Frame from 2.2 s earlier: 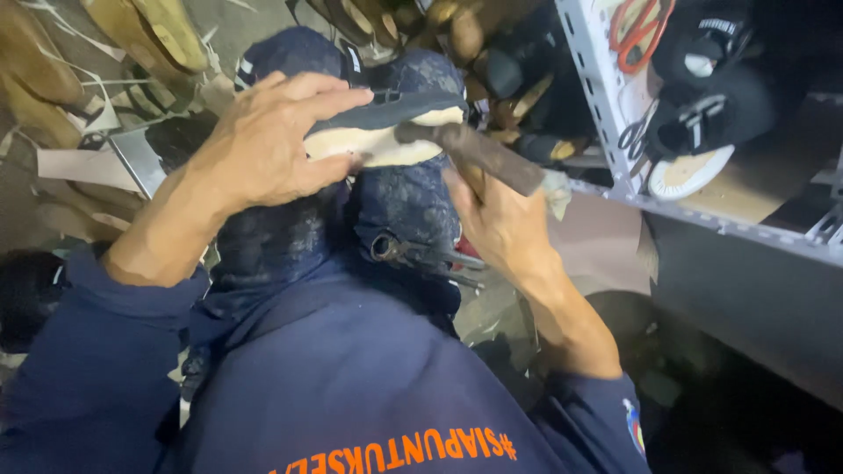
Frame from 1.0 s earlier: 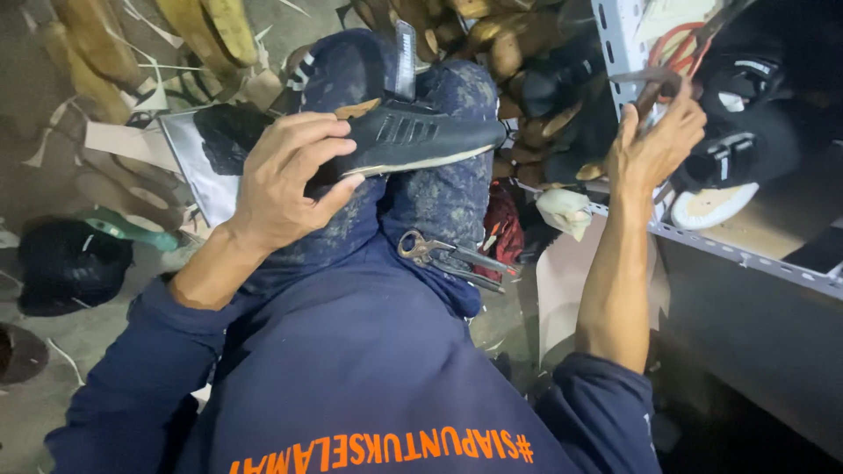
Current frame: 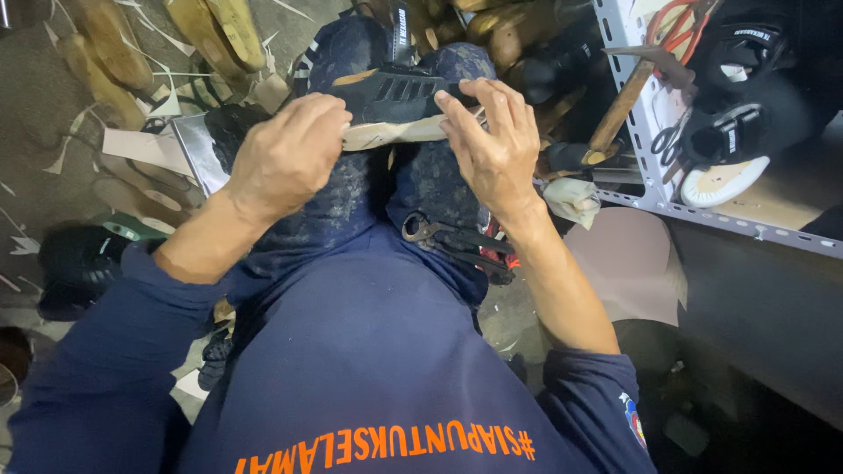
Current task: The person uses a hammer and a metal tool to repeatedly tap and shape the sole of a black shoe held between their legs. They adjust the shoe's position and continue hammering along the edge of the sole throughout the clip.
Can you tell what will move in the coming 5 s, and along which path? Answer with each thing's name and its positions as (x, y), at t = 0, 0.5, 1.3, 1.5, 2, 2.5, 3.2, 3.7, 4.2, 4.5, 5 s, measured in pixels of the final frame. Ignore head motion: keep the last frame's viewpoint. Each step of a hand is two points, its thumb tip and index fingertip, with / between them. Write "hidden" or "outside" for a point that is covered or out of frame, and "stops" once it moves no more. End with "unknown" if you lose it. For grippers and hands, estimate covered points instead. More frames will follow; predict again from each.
black shoe on a wooden last: (389, 105) (386, 108) (384, 95) (371, 101) (372, 120) (369, 129) (374, 136) (376, 110) (381, 109) (387, 111) (398, 120)
metal pincers: (453, 242) (453, 242) (453, 242) (453, 242) (449, 236) (404, 219) (406, 222) (400, 190) (393, 188) (395, 189) (422, 190)
left hand: (338, 122)/(342, 118) (341, 119)/(341, 125) (346, 114)/(337, 126) (340, 120)/(335, 131) (321, 132)/(326, 153) (333, 166)/(337, 160) (333, 174)/(347, 137) (348, 146)/(346, 108) (353, 145)/(360, 93) (358, 146)/(368, 90) (371, 153)/(377, 112)
right hand: (449, 107)/(444, 97) (450, 106)/(445, 93) (372, 122)/(369, 113) (379, 116)/(370, 118) (462, 246)/(468, 232) (396, 244)/(387, 228) (405, 243)/(424, 255) (401, 208)/(401, 196) (394, 203)/(406, 215) (399, 207)/(411, 216) (424, 215)/(431, 188)

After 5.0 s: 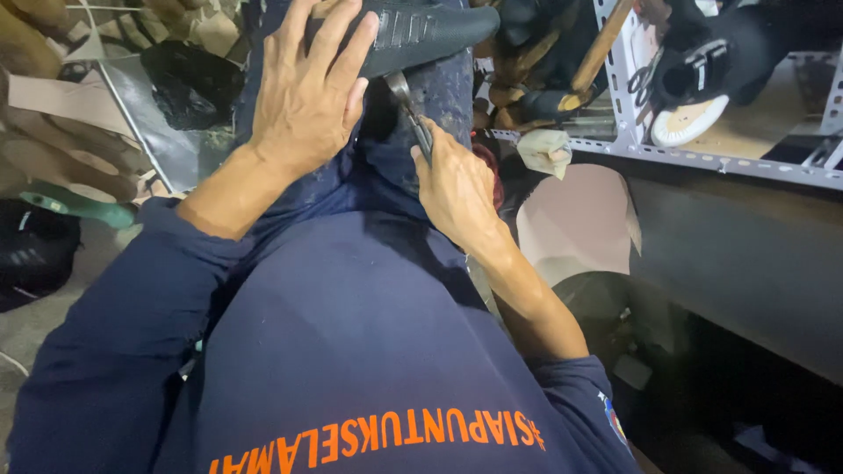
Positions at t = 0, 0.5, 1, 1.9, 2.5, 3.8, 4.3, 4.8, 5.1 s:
black shoe on a wooden last: (393, 34) (391, 43) (397, 42) (408, 32) (400, 25) (403, 8) (416, 11) outside outside
wooden-handled hammer: (609, 37) (609, 37) (609, 37) (609, 37) (609, 37) (618, 16) (551, 46) (497, 33) (501, 35)
metal pincers: (416, 121) (415, 132) (414, 133) (425, 116) (420, 117) (418, 195) stops
left hand: (360, 78)/(371, 20) (364, 83)/(378, 32) (370, 71)/(375, 29) (376, 68)/(392, 4) (373, 62)/outside (392, 15)/outside (403, 16)/outside (400, 1)/outside (384, 29)/outside
right hand: (418, 151)/(423, 122) (413, 158)/(427, 157) (412, 146)/(427, 161) (429, 142)/(435, 119) (413, 131)/(425, 135) (600, 22)/(619, 13) (521, 57)/(522, 65) (471, 44)/(478, 49) (479, 38)/(477, 45)

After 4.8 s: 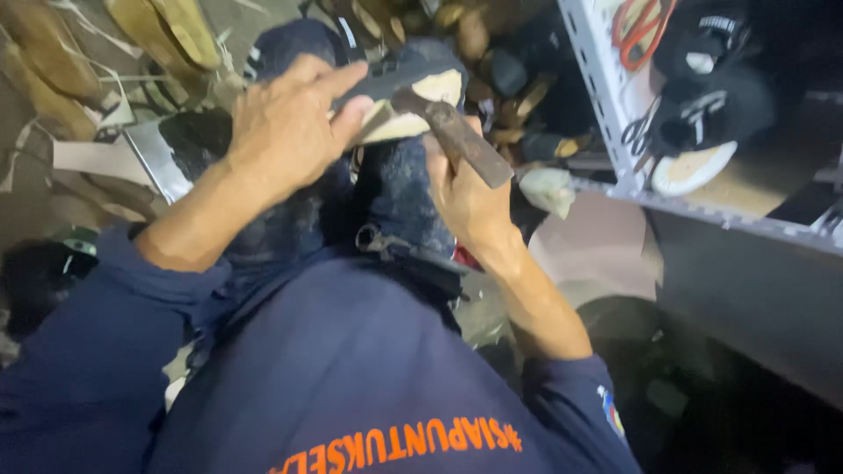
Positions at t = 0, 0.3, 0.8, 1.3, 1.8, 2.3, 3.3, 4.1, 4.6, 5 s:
black shoe on a wooden last: (373, 100) (373, 106) (372, 101) (360, 118) (340, 125) (382, 207) (394, 175) (415, 141) (416, 135) (416, 145)
wooden-handled hammer: (454, 140) (456, 144) (410, 143) (584, 66) (638, 83) stops
metal pincers: (406, 250) (406, 250) (406, 250) (406, 250) (406, 250) (454, 281) (511, 238) (447, 171) (411, 177) (472, 140)
left hand: (367, 111)/(363, 72) (352, 137)/(357, 74) (356, 138)/(356, 74) (331, 157)/(336, 94) (298, 167)/(291, 107) (405, 199)/(408, 137) (404, 207)/(396, 138) (425, 165)/(410, 145) (409, 159)/(411, 144) (415, 159)/(410, 142)
right hand: (434, 145)/(444, 145) (439, 142)/(441, 143) (410, 160)/(410, 162) (564, 71)/(572, 46) (537, 137)/(553, 117) (464, 275)/(437, 271) (524, 242)/(476, 225) (453, 156)/(452, 149) (461, 136)/(443, 148) (458, 140)/(472, 128)

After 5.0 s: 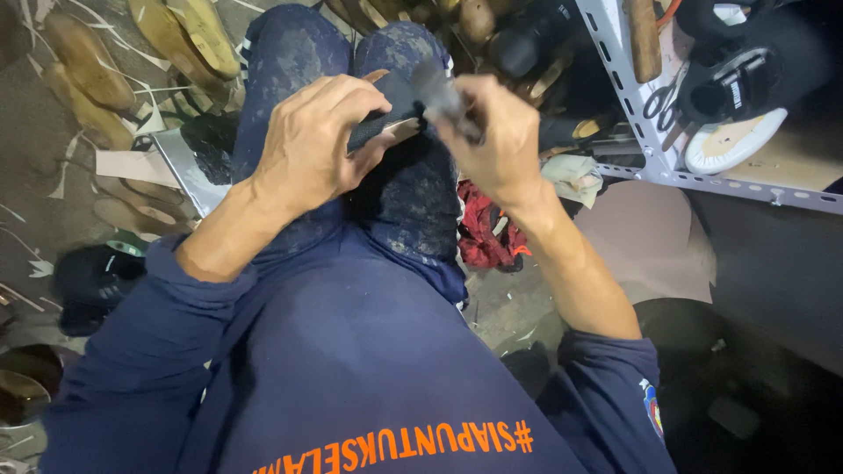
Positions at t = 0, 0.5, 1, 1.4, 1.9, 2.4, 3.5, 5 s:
black shoe on a wooden last: (389, 112) (383, 110) (385, 91) (393, 120) (399, 123) (396, 120) (389, 105) (371, 113)
metal pincers: (450, 105) (370, 165) (394, 119) (406, 100) (441, 71) (446, 196) (434, 162) (425, 176)
left hand: (389, 127)/(381, 108) (375, 133)/(384, 110) (375, 139)/(374, 109) (386, 129)/(377, 112) (385, 104)/(381, 103) (383, 160)/(393, 97) (377, 149)/(382, 81) (375, 158)/(384, 82)
right hand: (437, 106)/(448, 91) (402, 119)/(411, 132) (415, 109)/(411, 91) (429, 110)/(419, 75) (428, 86)/(438, 70) (448, 221)/(448, 189) (437, 185)/(447, 161) (429, 193)/(438, 183)

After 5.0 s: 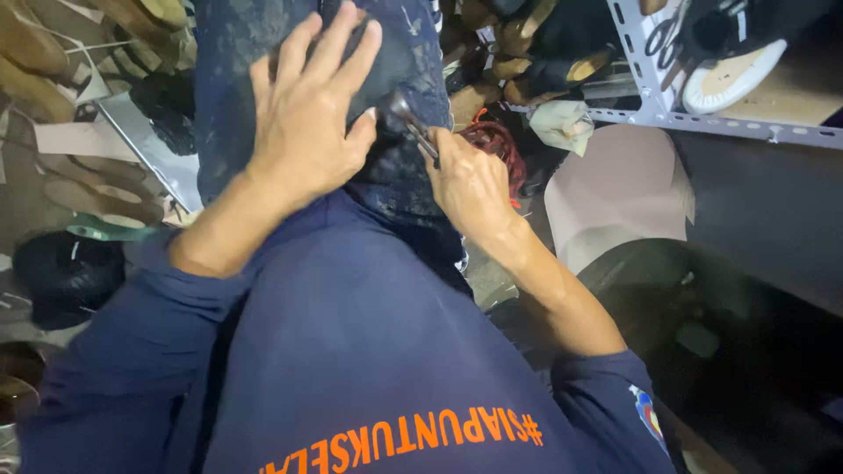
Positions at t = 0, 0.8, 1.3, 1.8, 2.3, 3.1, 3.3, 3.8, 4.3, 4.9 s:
black shoe on a wooden last: (362, 68) (376, 58) (389, 66) (373, 66) (376, 72) (379, 76) (382, 78) (390, 84) (391, 76) (382, 70)
metal pincers: (421, 137) (428, 136) (430, 132) (422, 137) (429, 135) (435, 144) (439, 131) (438, 155) (439, 143) (434, 189)
left hand: (369, 120)/(376, 30) (378, 94)/(377, 21) (382, 100)/(382, 29) (380, 88)/(378, 28) (381, 100)/(390, 43) (399, 93)/(402, 44) (395, 92)/(401, 49) (410, 97)/(413, 54) (398, 88)/(401, 39) (383, 76)/(388, 30)
right hand: (425, 155)/(434, 144) (441, 162)/(441, 136) (436, 155)/(443, 132) (433, 158)/(442, 144) (453, 153)/(443, 125) (437, 163)/(452, 146) (444, 155)/(448, 136) (439, 177)/(451, 169) (437, 166)/(430, 171) (434, 207)/(442, 214)

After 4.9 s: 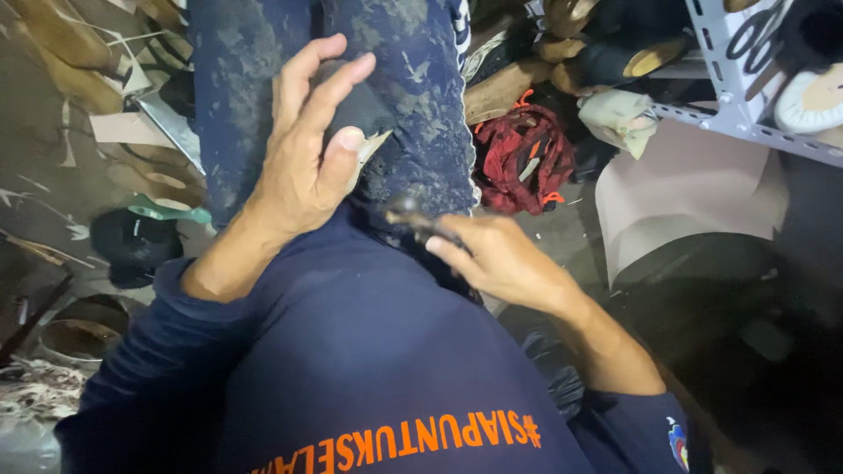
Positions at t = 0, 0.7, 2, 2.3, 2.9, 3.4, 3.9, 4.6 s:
black shoe on a wooden last: (356, 118) (374, 120) (370, 143) (355, 136) (336, 140) (336, 138) (337, 155) (337, 146)
wooden-handled hammer: hidden hidden hidden outside (476, 135) (504, 116) (394, 172) (422, 184)
metal pincers: (429, 229) (450, 185) (405, 247) stops
left hand: (351, 132)/(366, 65) (383, 149)/(403, 92) (398, 155)/(395, 108) (394, 147)/(339, 72) (393, 133)/(256, 57) (359, 122)/(324, 50) (369, 141)/(346, 68) (369, 145)/(339, 77)
right hand: (430, 246)/(441, 250) (456, 211)/(472, 228) (612, 23)/outside outside (442, 147)/(449, 173) (473, 122)/(464, 113) (388, 166)/(403, 139) (384, 169)/(407, 152)

